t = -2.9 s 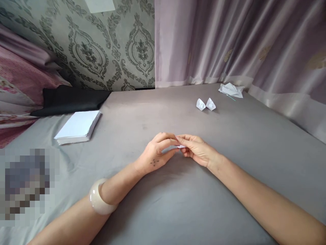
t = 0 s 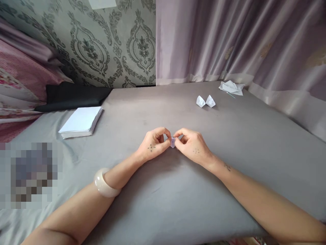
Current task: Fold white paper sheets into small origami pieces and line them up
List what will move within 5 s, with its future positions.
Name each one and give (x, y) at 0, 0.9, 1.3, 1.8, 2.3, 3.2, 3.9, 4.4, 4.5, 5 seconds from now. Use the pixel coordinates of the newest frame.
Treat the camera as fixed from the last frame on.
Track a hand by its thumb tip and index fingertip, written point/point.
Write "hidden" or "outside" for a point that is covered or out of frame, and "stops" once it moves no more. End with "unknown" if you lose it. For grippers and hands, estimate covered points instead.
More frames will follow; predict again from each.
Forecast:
right hand: (176, 140)/(174, 139) (182, 135)/(180, 135) (185, 139)/(178, 141) (177, 141)/(180, 143) (176, 141)/(177, 142) (177, 143)/(175, 142) (176, 139)/(176, 142) (176, 137)/(175, 142) (176, 137)/(175, 142) (175, 140)/(175, 143)

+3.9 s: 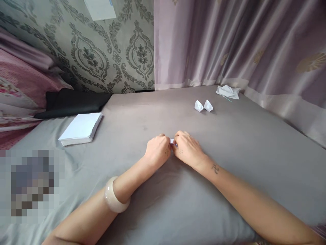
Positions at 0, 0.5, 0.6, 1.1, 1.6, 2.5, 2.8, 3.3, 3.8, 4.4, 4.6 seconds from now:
small white origami boat: (173, 142) (172, 142) (172, 143) (171, 145) (170, 148) (175, 145) (175, 144) (173, 144) stops
left hand: (167, 144)/(166, 150) (166, 147)/(167, 149) (167, 145)/(167, 149) (170, 145)/(170, 144) (170, 146)/(171, 147) stops
right hand: (175, 144)/(175, 147) (176, 142)/(174, 147) (175, 142)/(174, 147) (174, 145)/(175, 148) (174, 146)/(176, 152) (175, 148)/(174, 149) (176, 148)/(174, 148) (177, 149)/(174, 150) (181, 147)/(181, 154) (176, 141)/(179, 146) (176, 141)/(177, 144)

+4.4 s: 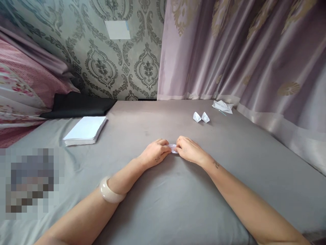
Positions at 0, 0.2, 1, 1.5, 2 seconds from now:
small white origami boat: (173, 148) (173, 147) (175, 148) (176, 142) (190, 115)
left hand: (171, 151)/(172, 154) (171, 150)/(171, 153) (169, 148)/(172, 150) (161, 141)/(167, 135) (162, 140)/(165, 137)
right hand: (176, 147)/(178, 152) (176, 147)/(177, 150) (180, 152)/(178, 152) (183, 147)/(180, 149) (192, 122)/(189, 123)

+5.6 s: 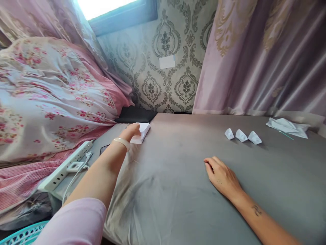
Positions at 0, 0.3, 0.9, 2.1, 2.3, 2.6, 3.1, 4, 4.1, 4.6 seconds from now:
white paper sheet: (141, 131) (140, 132) (180, 146) (203, 162) (203, 161) stops
left hand: (140, 136)/(138, 133) (141, 134)/(140, 132) (177, 150)/(174, 153) (203, 177)/(207, 180) (201, 171)/(200, 172) (198, 163)/(194, 168) (192, 158)/(188, 168) (192, 159)/(188, 167) (192, 159)/(188, 167) (193, 159)/(192, 159)
right hand: (207, 164)/(205, 164) (207, 164)/(204, 164) (207, 165)/(201, 152) (220, 181)/(203, 171) (215, 176)/(205, 173) (212, 164)/(211, 174) (211, 162)/(217, 172) (212, 162)/(217, 171) (212, 162)/(217, 171) (212, 161)/(214, 164)

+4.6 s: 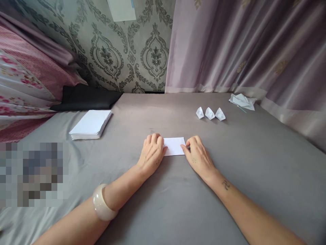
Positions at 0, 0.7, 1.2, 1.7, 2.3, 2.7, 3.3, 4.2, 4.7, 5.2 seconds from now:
white paper sheet: (173, 146) (173, 147) (171, 143) (172, 143) (174, 144) (172, 146) (175, 154) (175, 147) stops
left hand: (165, 146)/(164, 146) (167, 161)/(161, 166) (165, 153)/(164, 155) (162, 151)/(164, 153) (163, 149)/(167, 151) (170, 154)/(172, 156) (167, 156)/(172, 155) (168, 148)/(166, 153) stops
right hand: (184, 144)/(185, 146) (188, 159)/(184, 160) (184, 152)/(181, 154) (186, 150)/(180, 150) (185, 149)/(180, 149) (178, 157)/(175, 161) (192, 159)/(177, 153) (180, 145)/(185, 154) stops

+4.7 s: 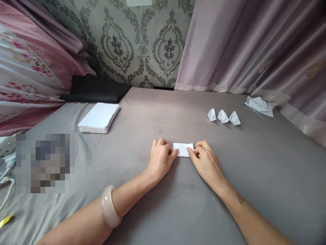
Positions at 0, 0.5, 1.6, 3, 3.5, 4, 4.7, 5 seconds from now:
white paper sheet: (183, 150) (184, 150) (184, 152) (181, 145) (178, 139) (177, 144) stops
left hand: (176, 150)/(172, 157) (176, 150)/(172, 157) (173, 168)/(178, 160) (174, 151)/(177, 151) (169, 156)/(180, 146) (174, 157)/(176, 153) (172, 149)/(172, 151) (172, 149)/(171, 152)
right hand: (189, 149)/(196, 159) (188, 149)/(195, 159) (177, 170)/(177, 152) (189, 149)/(182, 142) (184, 149)/(178, 149) (187, 157)/(182, 154) (186, 148)/(185, 153) (186, 148)/(186, 153)

